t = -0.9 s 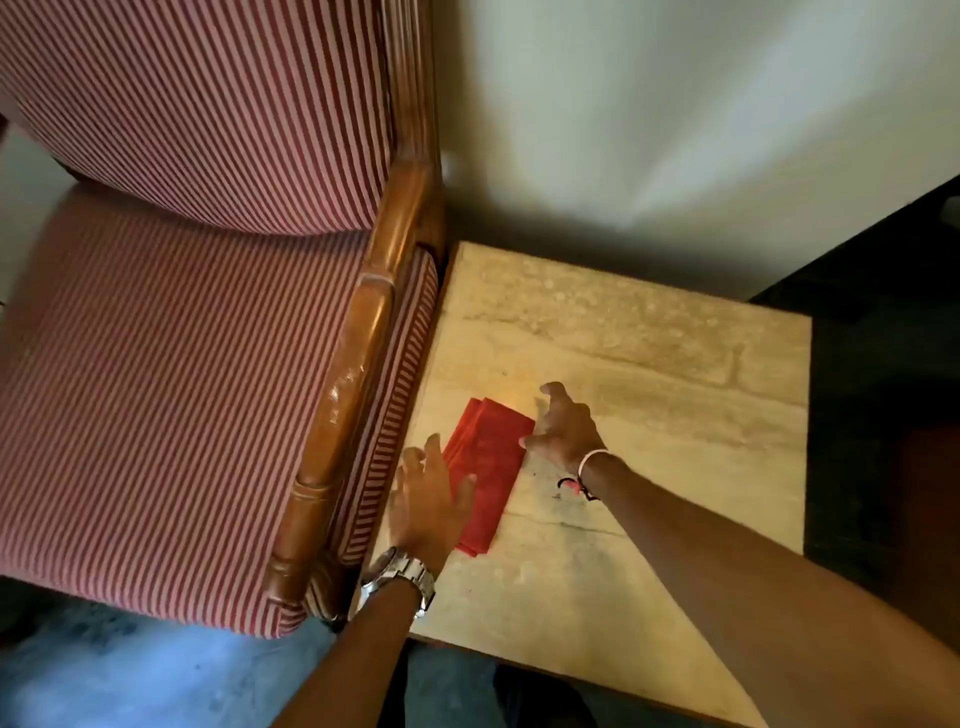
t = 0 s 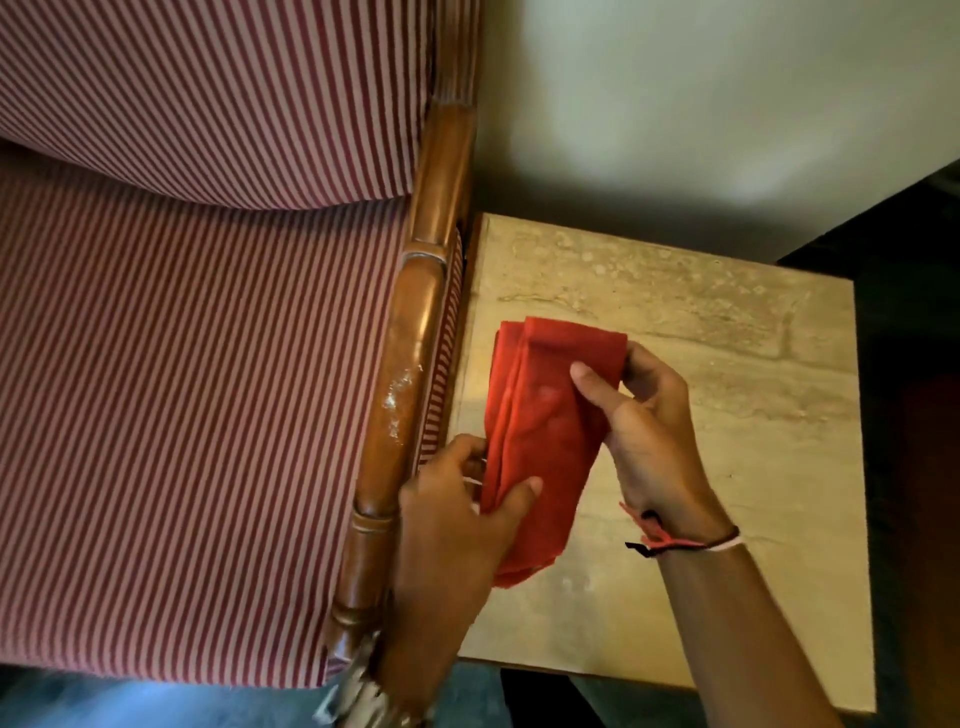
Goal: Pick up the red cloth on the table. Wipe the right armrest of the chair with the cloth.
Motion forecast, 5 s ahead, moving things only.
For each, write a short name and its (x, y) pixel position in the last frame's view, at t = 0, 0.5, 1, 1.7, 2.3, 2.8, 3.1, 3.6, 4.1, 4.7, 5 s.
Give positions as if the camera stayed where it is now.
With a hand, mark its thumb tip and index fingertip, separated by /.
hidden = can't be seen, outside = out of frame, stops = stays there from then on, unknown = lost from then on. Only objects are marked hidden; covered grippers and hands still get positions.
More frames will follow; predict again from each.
folded red cloth: (545, 443) (376, 419) (380, 421) (391, 310) (385, 313) (376, 383) (404, 242) (406, 242) (402, 261) (376, 424) (381, 389)
left hand: (541, 471)/(503, 445) (338, 414)/(333, 431) (286, 406)/(274, 352) (288, 400)/(272, 349) (288, 400)/(271, 348) (289, 399)/(271, 347) (289, 400)/(272, 348) (288, 400)/(271, 348) (288, 402)/(272, 349) (297, 411)/(353, 425) (356, 383)/(359, 383)
right hand: (572, 363)/(575, 342) (418, 315)/(481, 262) (361, 400)/(401, 335) (364, 287)/(399, 224) (358, 298)/(400, 236) (345, 366)/(384, 297) (383, 239)/(423, 164) (383, 247)/(424, 171) (379, 269)/(422, 187) (434, 349)/(478, 329) (417, 306)/(440, 314)

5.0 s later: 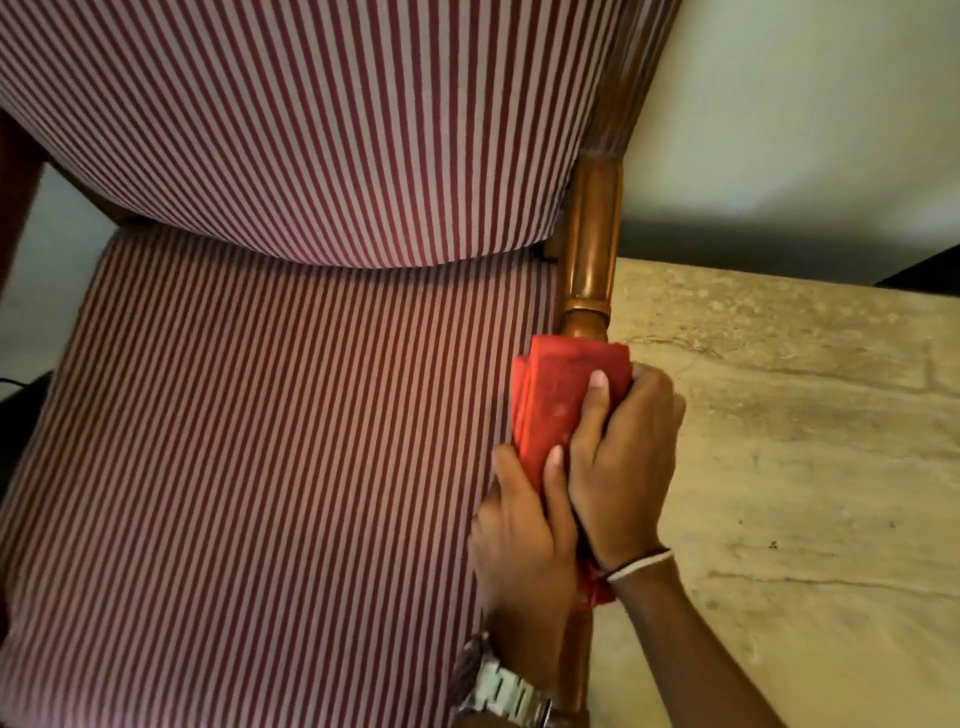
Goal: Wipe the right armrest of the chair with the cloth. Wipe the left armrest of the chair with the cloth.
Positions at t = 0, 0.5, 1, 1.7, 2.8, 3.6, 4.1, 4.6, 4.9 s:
folded red cloth: (569, 462) (207, 428) outside outside outside outside outside outside outside
left hand: (566, 464)/(528, 452) (114, 423)/(172, 424) outside outside outside outside outside outside outside
right hand: (602, 373)/(613, 377) (275, 326)/(294, 280) outside (155, 448)/(184, 389) (159, 445)/(188, 387) (162, 447)/(191, 389) (161, 447)/(190, 390) (158, 448)/(185, 388) (53, 390)/(121, 372)

